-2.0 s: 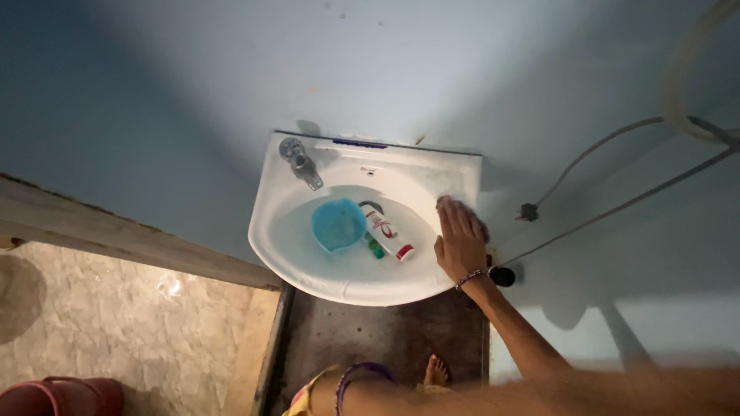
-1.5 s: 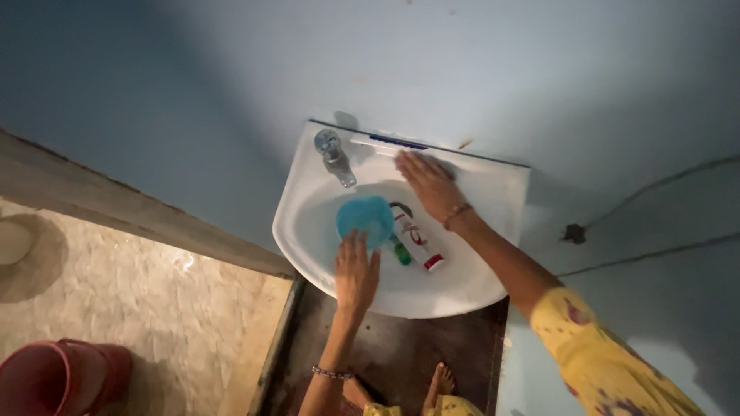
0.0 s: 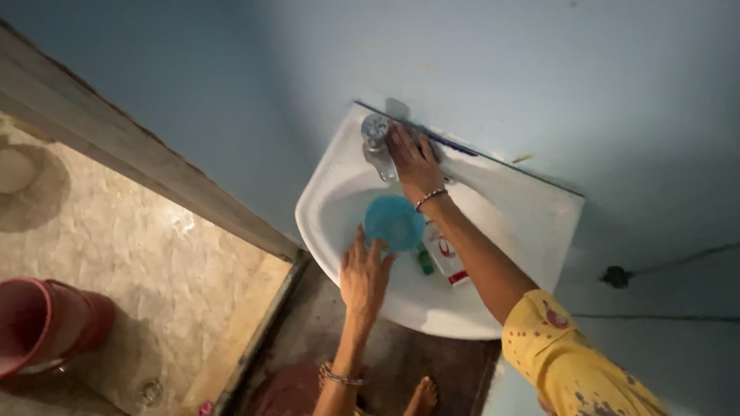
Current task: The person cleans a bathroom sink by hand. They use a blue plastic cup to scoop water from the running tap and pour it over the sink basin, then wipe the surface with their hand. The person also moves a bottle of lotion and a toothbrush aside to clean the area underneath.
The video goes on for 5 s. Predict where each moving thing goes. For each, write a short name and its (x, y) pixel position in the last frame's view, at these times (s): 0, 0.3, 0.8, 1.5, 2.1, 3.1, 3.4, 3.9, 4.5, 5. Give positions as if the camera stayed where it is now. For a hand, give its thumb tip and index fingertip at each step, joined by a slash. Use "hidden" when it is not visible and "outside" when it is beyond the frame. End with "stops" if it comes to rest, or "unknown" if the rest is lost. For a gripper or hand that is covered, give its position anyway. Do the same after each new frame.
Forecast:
blue plastic mug: (394, 223) (378, 217) (363, 214) (364, 210) (369, 217) (368, 216) (369, 215) (369, 222) (369, 221) (372, 231)
dark scrubbing pad: (416, 141) (494, 188) (406, 172) (475, 190) (432, 173) (449, 157) (407, 134) (488, 171) (415, 144) (528, 228)
left hand: (392, 254)/(379, 243) (384, 249)/(370, 240) (376, 245)/(361, 239) (376, 243)/(361, 237) (378, 249)/(363, 242) (378, 249)/(363, 241) (381, 249)/(365, 241) (380, 251)/(364, 244) (380, 253)/(363, 245) (381, 257)/(366, 249)
right hand: (403, 163)/(388, 134) (488, 208)/(462, 179) (410, 193)/(380, 180) (460, 216)/(436, 195) (439, 198)/(408, 184) (441, 182)/(416, 154) (398, 177)/(384, 134) (463, 192)/(454, 158) (417, 169)/(399, 145) (483, 254)/(519, 217)

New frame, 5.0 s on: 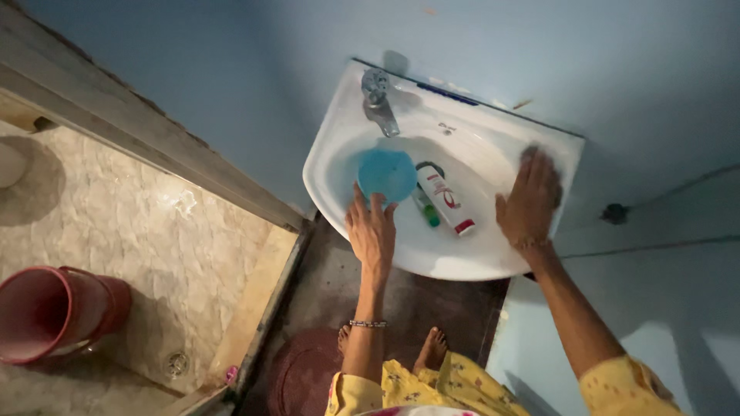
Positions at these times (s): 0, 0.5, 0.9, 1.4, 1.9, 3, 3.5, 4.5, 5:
dark scrubbing pad: (540, 165) (534, 171) (515, 136) (545, 144) (578, 154) (566, 208) (565, 219) (470, 126) hidden
left hand: (394, 205)/(379, 197) (393, 208)/(380, 198) (393, 207)/(377, 199) (392, 207)/(379, 199) (396, 206)/(382, 198) (398, 203)/(383, 193) (397, 205)/(383, 195) (399, 206)/(385, 197) (434, 221)/(448, 194)
right hand: (495, 195)/(531, 155) (515, 197)/(524, 157) (471, 159)/(507, 117) (503, 156)/(536, 128) (548, 160)/(581, 141) (551, 193)/(560, 201) (548, 217)/(557, 212) (472, 154)/(446, 135) (493, 258)/(484, 246)

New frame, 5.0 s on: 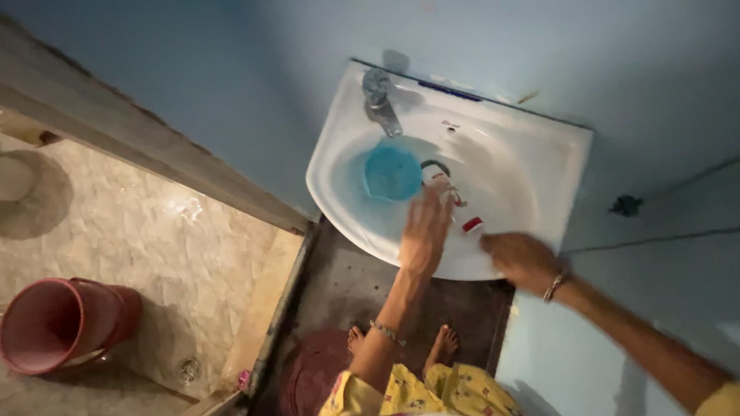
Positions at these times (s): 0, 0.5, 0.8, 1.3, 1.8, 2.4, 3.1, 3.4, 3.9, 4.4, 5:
blue plastic mug: (392, 172) (392, 172) (392, 172) (392, 172) (392, 172) (400, 176) (375, 177) (345, 169) (330, 160) (335, 163) (331, 166)
white bottle with red band: (452, 200) (492, 171) (612, 141) (606, 137) (588, 140) stops
small green tube: (430, 210) (430, 210) (430, 210) (430, 210) (427, 209) (393, 218) (344, 231) (316, 229) (299, 220) (304, 223) (303, 228)
dark scrubbing pad: hidden hidden hidden hidden (491, 171) (505, 198) hidden hidden hidden hidden hidden
left hand: (433, 220)/(445, 192) (504, 186)/(505, 149) (631, 154)/(631, 112) (627, 161)/(602, 106) (456, 236)/(450, 224) (394, 192)/(386, 195) (341, 186)/(343, 194) (305, 181)/(307, 175) (288, 174)/(295, 176) (293, 176)/(295, 171) (289, 177)/(292, 181)
right hand: (494, 255)/(484, 243) (521, 234)/(524, 215) (480, 271)/(484, 249) (484, 277)/(484, 259) (499, 193)/(479, 171) (507, 226)/(495, 198) (446, 270)/(442, 249) (359, 251)/(373, 223) (409, 278)/(417, 237) (323, 213)/(338, 196) (404, 266)/(403, 221)

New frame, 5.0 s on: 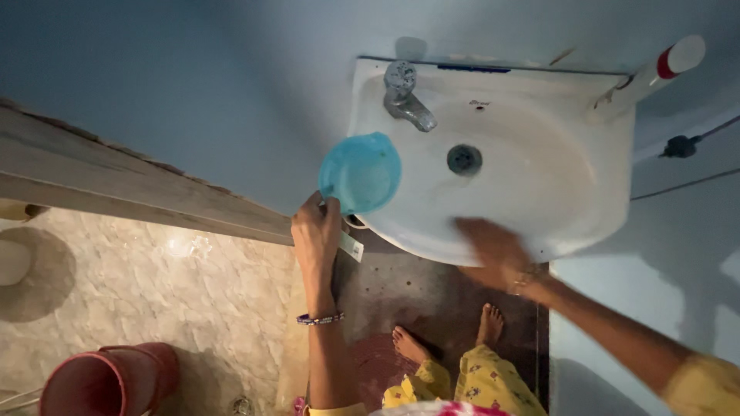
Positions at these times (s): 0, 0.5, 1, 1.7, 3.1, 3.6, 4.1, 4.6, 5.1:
blue plastic mug: (360, 172) (355, 177) (347, 170) (322, 165) (522, 160) (372, 115) (347, 129) (328, 117) (312, 162)
small green tube: (349, 245) (345, 250) (340, 247) (320, 246) hidden (379, 206) (359, 213) (356, 203) (337, 243)
left hand: (328, 196)/(329, 198) (324, 203)/(329, 205) (315, 200)/(313, 189) (293, 198)/(293, 189) (497, 189)/(550, 189) (349, 153)/(318, 115) (329, 168)/(300, 133) (320, 157)/(286, 131) (302, 202)/(276, 183)
right hand: (460, 261)/(449, 215) (503, 225)/(500, 192) (453, 180)/(443, 149) (383, 158)/(395, 128) (500, 151)/(481, 142) (392, 239)/(379, 220) (373, 200)/(394, 173) (467, 260)/(467, 234) (453, 216)/(451, 184)

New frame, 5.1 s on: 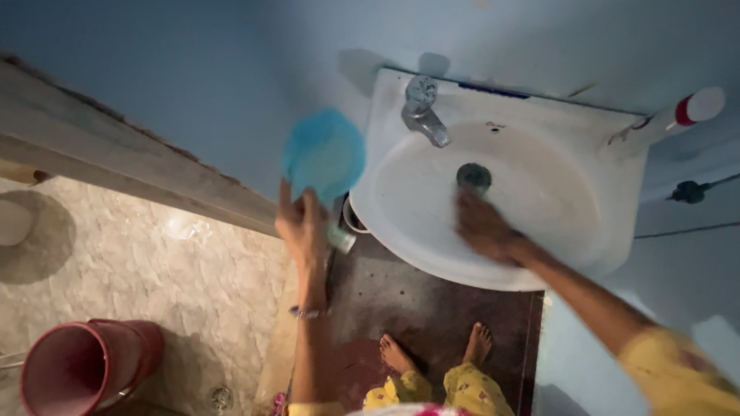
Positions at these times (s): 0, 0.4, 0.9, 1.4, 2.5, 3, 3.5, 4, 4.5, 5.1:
blue plastic mug: (325, 156) (267, 287) (352, 248) hidden hidden hidden hidden hidden hidden hidden
small green tube: (339, 238) (281, 333) (349, 285) (355, 272) (387, 203) (396, 217) (395, 217) (397, 219) (402, 215) (403, 210)
dark scrubbing pad: hidden (519, 195) (516, 196) (416, 187) (418, 229) (494, 252) (517, 248) (432, 164) (425, 199) (431, 193)
left hand: (310, 193)/(288, 172) (260, 306)/(243, 300) (347, 253)/(324, 246) (342, 220)/(348, 217) (365, 161)/(375, 156) (374, 168)/(384, 165) (372, 170)/(381, 164) (377, 172)/(384, 168) (389, 175)/(390, 171) (389, 171)/(390, 171)
right hand: (458, 227)/(460, 196) (491, 228)/(504, 197) (487, 226)/(501, 194) (418, 207)/(423, 185) (401, 257)/(408, 233) (466, 284)/(486, 243) (498, 272)/(501, 233) (415, 196)/(425, 166) (417, 224)/(420, 191) (439, 216)/(460, 182)

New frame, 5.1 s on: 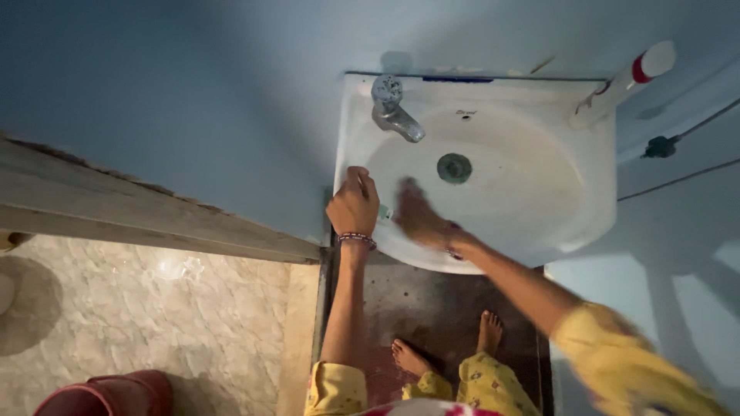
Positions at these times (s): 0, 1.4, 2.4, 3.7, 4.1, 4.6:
small green tube: (383, 211) (379, 212) (376, 213) (374, 206) (371, 203) (365, 204)
dark scrubbing pad: (409, 190) (497, 178) (394, 199) (492, 125) (458, 124) (437, 111)
left hand: (362, 175)/(363, 175) (359, 175)/(359, 174) (347, 176)/(353, 171) (353, 172)/(356, 168) (348, 174)/(351, 169) (341, 173)/(345, 169)
right hand: (421, 211)/(436, 174) (471, 214)/(478, 199) (408, 213)/(395, 204) (513, 153)/(482, 131) (481, 146)/(449, 129) (455, 133)/(430, 114)

